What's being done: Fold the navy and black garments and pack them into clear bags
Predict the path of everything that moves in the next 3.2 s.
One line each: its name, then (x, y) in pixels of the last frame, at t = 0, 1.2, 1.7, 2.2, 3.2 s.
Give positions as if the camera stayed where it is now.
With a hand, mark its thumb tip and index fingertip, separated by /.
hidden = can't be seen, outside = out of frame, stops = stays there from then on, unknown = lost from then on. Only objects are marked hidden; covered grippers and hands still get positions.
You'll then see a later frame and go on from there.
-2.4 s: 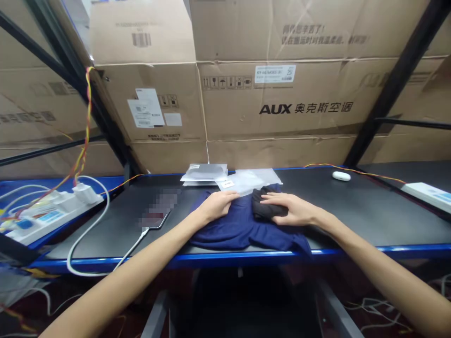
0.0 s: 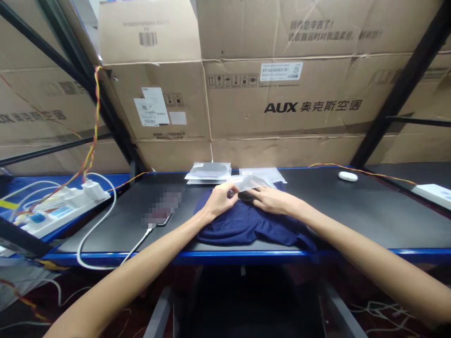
folded black garment: (249, 194) (250, 188) (254, 184) (252, 185) (255, 193)
clear plastic bag: (250, 184) (251, 184) (252, 185) (249, 185) (254, 194)
left hand: (237, 196)/(239, 195) (229, 194)/(239, 190) (227, 199)/(245, 196) (258, 204)/(262, 199) (223, 197)/(225, 196)
right hand: (253, 201)/(244, 191) (266, 203)/(256, 198) (279, 196)/(269, 194) (271, 199)/(267, 201) (287, 209)/(277, 209)

